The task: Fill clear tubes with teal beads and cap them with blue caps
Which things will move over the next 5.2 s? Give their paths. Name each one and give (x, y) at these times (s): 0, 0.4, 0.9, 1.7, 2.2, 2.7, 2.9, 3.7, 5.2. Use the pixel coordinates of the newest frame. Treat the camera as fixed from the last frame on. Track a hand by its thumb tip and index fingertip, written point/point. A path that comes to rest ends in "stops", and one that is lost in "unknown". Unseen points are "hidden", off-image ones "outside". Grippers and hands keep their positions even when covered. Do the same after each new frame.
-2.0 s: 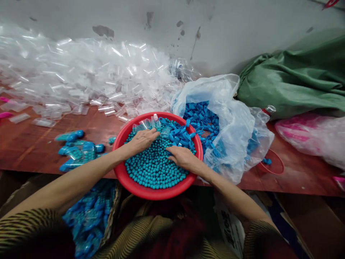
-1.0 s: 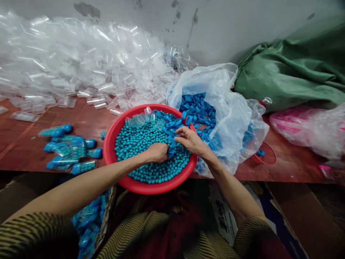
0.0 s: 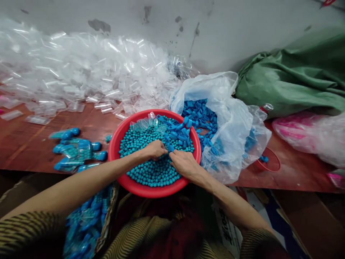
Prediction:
clear plastic tube: (164, 153) (162, 151) (161, 155) (162, 156) (162, 158) (160, 160) (160, 160) (92, 158) (92, 158)
blue cap: hidden (175, 145) (164, 146) (163, 152) (164, 151) (162, 153) (161, 153) (96, 146) (96, 146)
clear plastic tube: hidden hidden hidden hidden hidden hidden hidden (140, 130) (159, 149)
left hand: (169, 153)/(165, 153) (168, 148)/(165, 149) (167, 152)/(166, 144) (166, 155)/(166, 149) (166, 156)/(168, 144) (170, 157)/(166, 156) (169, 155)/(168, 153) (142, 141)/(146, 134) (159, 153)/(158, 152)
right hand: (171, 163)/(171, 160) (176, 149)/(172, 144) (169, 149)/(164, 148) (172, 151)/(169, 143) (155, 171)/(163, 141) (157, 173)/(160, 146) (156, 174)/(160, 145) (160, 154)/(159, 155) (171, 147)/(170, 143)

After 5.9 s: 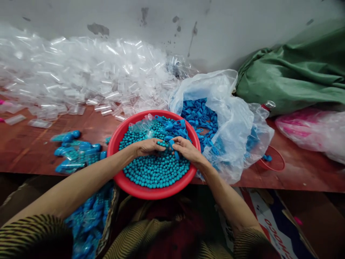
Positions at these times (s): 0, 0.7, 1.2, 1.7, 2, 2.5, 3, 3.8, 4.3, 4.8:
clear plastic tube: (161, 147) (158, 151) (158, 154) (158, 156) (157, 157) (158, 156) (157, 158) (156, 157) (90, 157) (81, 173)
blue cap: (172, 143) (170, 145) (164, 148) (163, 149) (162, 150) (161, 151) (159, 151) (158, 150) (103, 154) (90, 166)
left hand: (168, 151)/(168, 150) (164, 152)/(163, 150) (164, 154)/(164, 144) (163, 157)/(164, 142) (163, 156)/(165, 146) (163, 155)/(163, 148) (162, 154)/(162, 144) (162, 153)/(162, 148) (102, 145)/(102, 139) (153, 137)/(150, 131)
right hand: (171, 145)/(169, 143) (171, 149)/(167, 143) (166, 150)/(160, 148) (166, 151)/(162, 150) (165, 154)/(159, 153) (167, 152)/(165, 140) (152, 171)/(156, 143) (151, 173)/(157, 142) (164, 155)/(162, 151) (158, 138)/(160, 132)

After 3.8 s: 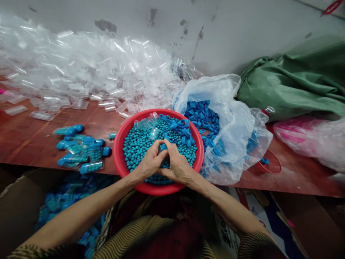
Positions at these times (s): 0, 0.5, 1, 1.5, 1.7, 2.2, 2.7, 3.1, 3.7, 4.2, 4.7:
clear plastic tube: (162, 154) (96, 151) (86, 166) stops
blue cap: (163, 147) (108, 149) (95, 160) stops
clear plastic tube: hidden hidden (152, 125) (155, 147) (159, 152) (166, 148) (157, 151) (159, 154) (161, 153) stops
blue cap: hidden hidden hidden hidden hidden hidden hidden (172, 143) (164, 146) (165, 149) (166, 149)
left hand: (168, 150)/(168, 145) (109, 139)/(108, 133) (158, 135)/(154, 128) (157, 149)/(155, 147) (160, 156)/(159, 156) (173, 147)/(172, 146) (164, 148)/(161, 149) (168, 151)/(163, 152) (167, 151)/(165, 147) (168, 153)/(167, 144) (169, 150)/(168, 146)
right hand: (156, 169)/(164, 139) (169, 153)/(166, 149) (162, 136)/(164, 131) (174, 140)/(176, 136) (179, 143)/(175, 135) (180, 150)/(176, 144) (178, 154)/(179, 152) (177, 148)/(173, 147) (170, 149)/(164, 145) (171, 153)/(165, 154) (173, 151)/(168, 140)

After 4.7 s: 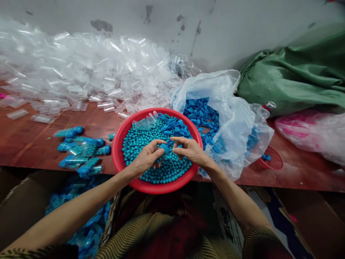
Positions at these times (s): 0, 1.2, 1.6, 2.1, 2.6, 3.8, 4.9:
clear plastic tube: (161, 154) (162, 155) (160, 156) (115, 148) hidden (105, 151) (105, 151)
blue cap: (164, 148) (166, 149) (162, 149) (122, 142) hidden hidden hidden
clear plastic tube: hidden hidden hidden hidden hidden (144, 146) (161, 147)
left hand: (167, 149)/(166, 145) (171, 151)/(170, 143) (168, 151)/(166, 147) (127, 145)/(127, 138) (132, 131)/(134, 124) (143, 151)/(143, 148) (170, 147)/(168, 146)
right hand: (171, 150)/(167, 140) (160, 169)/(170, 134) (157, 168)/(160, 142) (158, 163)/(158, 141) (164, 157)/(162, 147) (168, 149)/(171, 146) (179, 146)/(175, 145)

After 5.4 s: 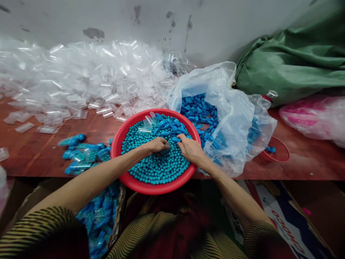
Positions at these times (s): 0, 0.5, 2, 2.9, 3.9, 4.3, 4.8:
clear plastic tube: (165, 148) (162, 148) (157, 153) (157, 157) (159, 154) (160, 154) (161, 156)
blue cap: hidden (174, 140) (161, 147) (160, 151) (162, 149) (162, 146) (162, 150)
left hand: (173, 149)/(168, 148) (167, 146)/(167, 145) (165, 151)/(167, 143) (164, 152)/(168, 146) (166, 150)/(166, 144) (168, 151)/(168, 140) (170, 151)/(170, 149)
right hand: (178, 143)/(176, 138) (178, 141)/(175, 139) (171, 154)/(163, 151) (170, 157)/(163, 153) (171, 147)/(171, 132) (157, 167)/(163, 136) (157, 167)/(161, 138)

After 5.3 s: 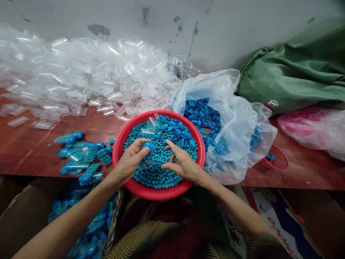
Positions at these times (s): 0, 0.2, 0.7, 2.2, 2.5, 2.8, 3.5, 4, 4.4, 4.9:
clear plastic tube: (145, 155) (157, 159) (109, 154) (90, 156) stops
blue cap: (149, 147) (158, 148) (119, 149) (99, 147) stops
blue cap: hidden hidden hidden hidden hidden hidden hidden (168, 144) (164, 153) (161, 154)
left hand: (151, 147)/(150, 142) (164, 150)/(162, 146) (125, 151)/(124, 145) (161, 161)/(164, 157) (160, 152)/(155, 152) (162, 157)/(157, 153) (160, 160)/(160, 153) (160, 157)/(158, 152) (163, 161)/(161, 151) (163, 159)/(162, 149)
right hand: (161, 168)/(163, 141) (153, 172)/(157, 142) (151, 171)/(150, 152) (157, 158)/(158, 160) (162, 157)/(162, 161) (161, 143)/(161, 141) (163, 151)/(164, 152) (170, 149)/(166, 149) (167, 150)/(170, 157) (167, 158)/(162, 152)

